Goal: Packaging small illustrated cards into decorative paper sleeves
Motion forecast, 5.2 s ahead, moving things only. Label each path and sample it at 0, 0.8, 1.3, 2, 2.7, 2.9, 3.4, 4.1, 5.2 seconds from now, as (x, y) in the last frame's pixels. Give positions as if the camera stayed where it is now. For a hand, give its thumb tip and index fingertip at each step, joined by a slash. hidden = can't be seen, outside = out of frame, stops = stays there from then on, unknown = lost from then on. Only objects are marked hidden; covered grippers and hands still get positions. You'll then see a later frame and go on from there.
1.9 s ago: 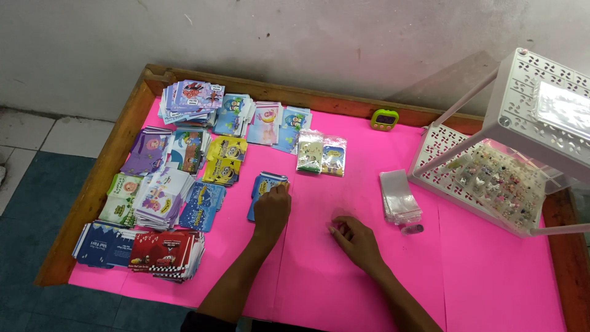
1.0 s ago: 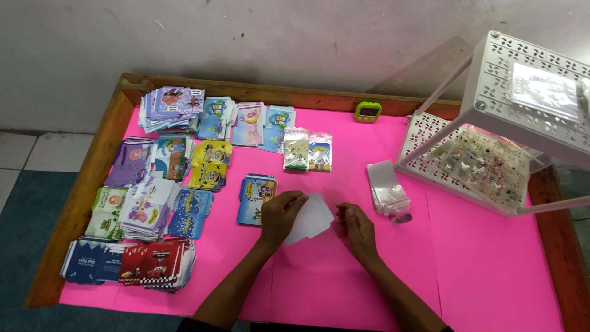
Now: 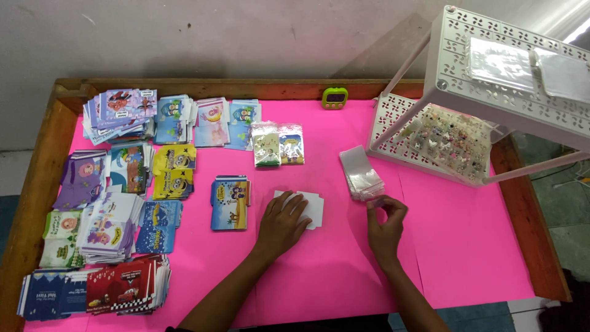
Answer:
blue illustrated paper sleeve with white back: (301, 209) (293, 202) (294, 201) (294, 201) (293, 203) (292, 201) (289, 201) (291, 203) (294, 203)
small purple glue stick: (376, 204) (327, 210) (319, 225) (327, 208) (326, 211) (323, 207) (309, 195) (324, 205) (316, 230)
right hand: (368, 204)/(386, 201) (315, 209)/(319, 203) (310, 222)/(313, 217) (319, 206)/(322, 202) (316, 210)/(321, 206) (313, 206)/(317, 201) (300, 194)/(305, 189) (314, 204)/(319, 200) (307, 228)/(312, 224)

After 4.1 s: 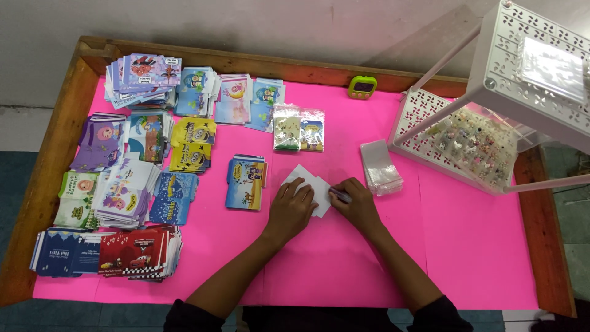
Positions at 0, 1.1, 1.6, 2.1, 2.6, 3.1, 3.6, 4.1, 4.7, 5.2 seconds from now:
small purple glue stick: (340, 195) (330, 219) (339, 196) (330, 186) (331, 188) (334, 216) (343, 199) (337, 210) (328, 185) (338, 194)
right hand: (330, 193)/(336, 189) (321, 215)/(326, 213) (330, 194)/(336, 191) (321, 184)/(326, 180) (322, 186)/(327, 182) (324, 213)/(329, 210) (334, 199)/(341, 196) (326, 209)/(331, 204) (319, 183)/(324, 179) (328, 192)/(335, 188)

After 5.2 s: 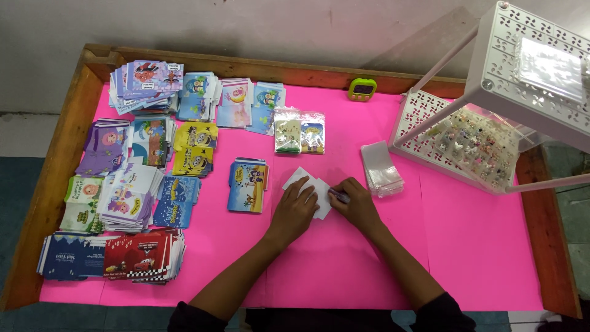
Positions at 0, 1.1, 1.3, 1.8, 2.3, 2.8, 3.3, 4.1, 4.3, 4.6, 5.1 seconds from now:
small purple glue stick: (339, 196) (337, 195) (328, 187) (327, 184) (333, 220) (340, 208) (335, 193) (334, 193) (341, 206) (329, 224) (333, 217)
right hand: (330, 194)/(336, 190) (328, 195)/(333, 192) (320, 186)/(324, 183) (319, 183)/(322, 179) (324, 217)/(328, 214) (330, 205)/(336, 202) (326, 191)/(331, 187) (326, 191)/(330, 187) (330, 205)/(336, 202) (320, 224)/(324, 218) (325, 217)/(329, 213)

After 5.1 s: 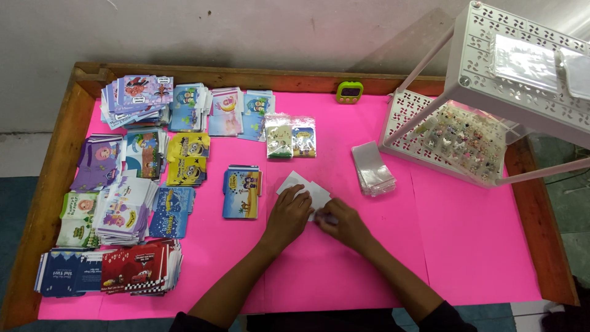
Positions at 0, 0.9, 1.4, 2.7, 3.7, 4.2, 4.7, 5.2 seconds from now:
blue illustrated paper sleeve with white back: (303, 194) (302, 194) (304, 194) (317, 199) stops
small purple glue stick: (327, 219) (320, 186) (330, 216) (393, 200) (401, 196) stops
left hand: (314, 208)/(310, 200) (313, 207)/(310, 200) (314, 207)/(311, 199) (324, 230)/(321, 202) (317, 213)/(319, 206) (314, 214)/(319, 205) (315, 218)/(318, 215) (315, 218)/(319, 216)
right hand: (320, 219)/(323, 214) (311, 184)/(315, 181) (322, 215)/(326, 211) (386, 200)/(394, 190) (336, 211)/(338, 201) (329, 209)/(334, 207) stops

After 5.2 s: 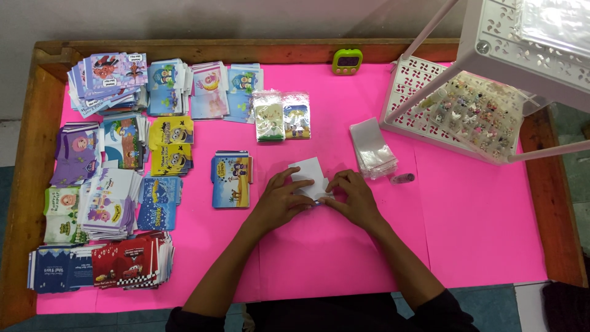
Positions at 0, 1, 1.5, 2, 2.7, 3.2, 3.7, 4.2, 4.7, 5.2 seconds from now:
left hand: (309, 206)/(314, 203) (309, 203)/(312, 201) (309, 208)/(311, 201) (308, 207)/(311, 202) (299, 209)/(311, 204) (301, 212)/(310, 202) (300, 211)/(310, 204) (297, 212)/(309, 203) (298, 213)/(307, 202) (296, 208)/(307, 201)
right hand: (322, 200)/(329, 191) (323, 200)/(330, 193) (320, 201)/(329, 193) (326, 201)/(333, 192) (318, 207)/(324, 209) (308, 212)/(318, 221) (332, 206)/(341, 214) (309, 214)/(319, 222) (315, 210)/(325, 217) (321, 209)/(328, 217)

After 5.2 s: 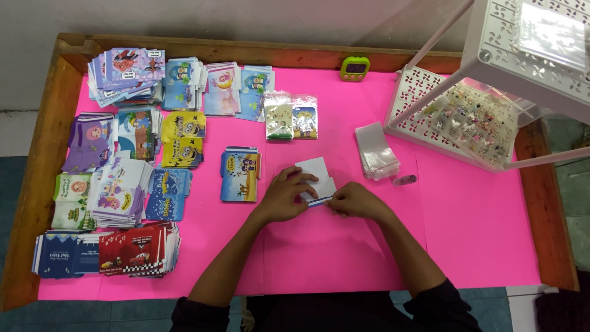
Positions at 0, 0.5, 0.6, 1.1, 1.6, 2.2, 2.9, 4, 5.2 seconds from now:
blue illustrated paper sleeve with white back: (315, 181) (314, 180) (315, 180) (316, 182) (318, 192) (318, 192) (314, 194) stops
left hand: (304, 203)/(314, 198) (305, 208)/(316, 192) (304, 208)/(318, 191) (314, 204)/(321, 189) (318, 192)/(319, 182) (320, 187)/(321, 176) (316, 191)/(320, 181) (314, 192)/(320, 181) (312, 195)/(315, 185)
right hand: (328, 205)/(335, 214) (318, 208)/(327, 215) (325, 204)/(334, 212) (345, 192)/(352, 199) (331, 190)/(330, 169) (330, 190)/(329, 174) (341, 192)/(330, 178) (348, 191)/(335, 179) (320, 177)/(324, 183)

